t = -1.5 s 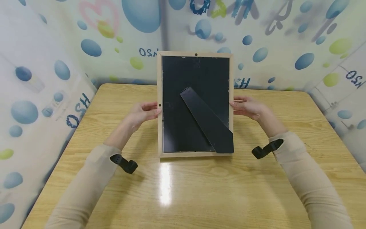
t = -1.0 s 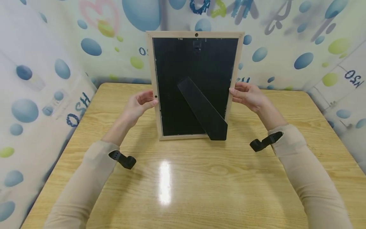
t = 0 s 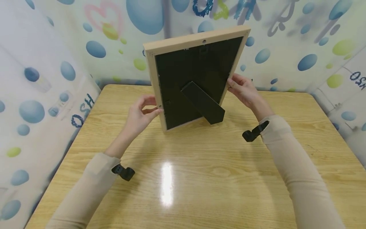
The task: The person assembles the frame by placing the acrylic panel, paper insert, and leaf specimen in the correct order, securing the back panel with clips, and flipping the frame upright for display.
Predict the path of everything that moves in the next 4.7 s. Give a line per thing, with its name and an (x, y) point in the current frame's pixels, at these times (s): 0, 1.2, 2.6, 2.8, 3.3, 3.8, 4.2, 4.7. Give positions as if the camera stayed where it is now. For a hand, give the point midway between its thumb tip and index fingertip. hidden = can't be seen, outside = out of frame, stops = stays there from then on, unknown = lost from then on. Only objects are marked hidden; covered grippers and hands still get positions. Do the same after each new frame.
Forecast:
wooden picture frame with leaves: (196, 83) (191, 81) (213, 92) (213, 93) (211, 90) (207, 86) stops
left hand: (157, 104) (155, 100) (165, 115) (165, 114) (163, 112) (160, 111) stops
right hand: (223, 76) (210, 106) (221, 134) (221, 134) (219, 130) (216, 124) stops

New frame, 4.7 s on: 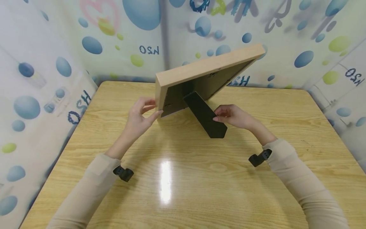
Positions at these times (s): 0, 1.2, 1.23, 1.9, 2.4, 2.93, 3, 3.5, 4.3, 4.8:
wooden picture frame with leaves: (203, 81) (203, 82) (203, 82) (204, 82) (204, 82) (209, 91) (208, 85) (202, 79) (198, 78) (198, 77)
left hand: (156, 107) (156, 106) (156, 106) (157, 108) (157, 109) (162, 115) (161, 113) (158, 108) stops
right hand: (212, 118) (217, 107) (217, 106) (228, 84) (227, 81) (227, 76) (227, 74) (225, 70) (224, 73) (212, 114)

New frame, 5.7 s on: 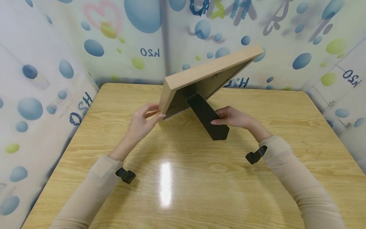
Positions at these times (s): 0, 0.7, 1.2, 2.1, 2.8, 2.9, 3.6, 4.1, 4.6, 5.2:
wooden picture frame with leaves: (206, 83) (206, 83) (206, 83) (207, 95) (205, 88) (205, 86) (202, 80) (203, 80) (207, 77) (214, 86)
left hand: (160, 112) (160, 112) (160, 111) (161, 119) (165, 120) (166, 121) (171, 123) (178, 125) (187, 128) (182, 112)
right hand: (215, 122) (215, 122) (214, 110) (225, 77) (223, 65) (222, 62) (224, 63) (192, 97) (192, 101) (216, 107)

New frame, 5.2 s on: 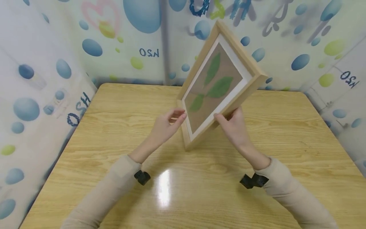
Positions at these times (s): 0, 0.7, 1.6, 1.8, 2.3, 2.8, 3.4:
wooden picture frame with leaves: (214, 87) (214, 89) (209, 92) (207, 94) (200, 98) (198, 101) hidden
left hand: (182, 113) (174, 77) (170, 82) (167, 86) (161, 95) (160, 100) unknown
right hand: (216, 107) (228, 107) (238, 91) (237, 89) (232, 89) (228, 90) unknown

